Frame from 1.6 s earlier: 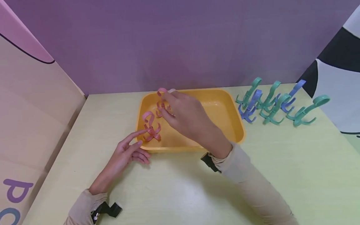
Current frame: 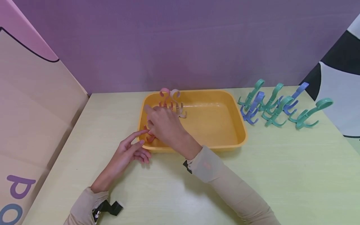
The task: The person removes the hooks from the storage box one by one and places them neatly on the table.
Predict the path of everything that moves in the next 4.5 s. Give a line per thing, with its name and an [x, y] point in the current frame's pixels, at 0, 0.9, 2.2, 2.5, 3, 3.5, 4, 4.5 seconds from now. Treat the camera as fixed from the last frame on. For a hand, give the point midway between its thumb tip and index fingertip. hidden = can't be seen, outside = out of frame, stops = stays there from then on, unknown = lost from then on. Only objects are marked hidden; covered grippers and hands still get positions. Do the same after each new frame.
pink plastic hook: [150, 134] [153, 131] [163, 122] [169, 122] [183, 121] [198, 120] [216, 120] [236, 117]
right hand: [158, 119] [160, 116] [172, 109] [179, 110] [193, 113] [208, 114] [228, 113] [250, 109]

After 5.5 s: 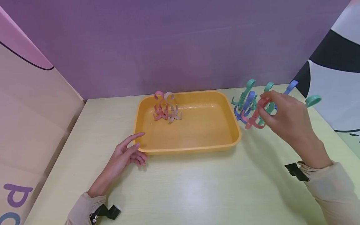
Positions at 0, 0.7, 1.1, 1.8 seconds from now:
pink plastic hook: [255, 115] [253, 123] [253, 124] [251, 128]
right hand: [263, 105] [260, 115] [262, 114] [251, 111]

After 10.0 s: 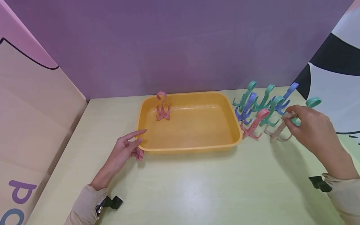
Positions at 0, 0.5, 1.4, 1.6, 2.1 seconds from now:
right hand: [288, 116] [291, 116] [281, 112] [277, 109] [262, 107]

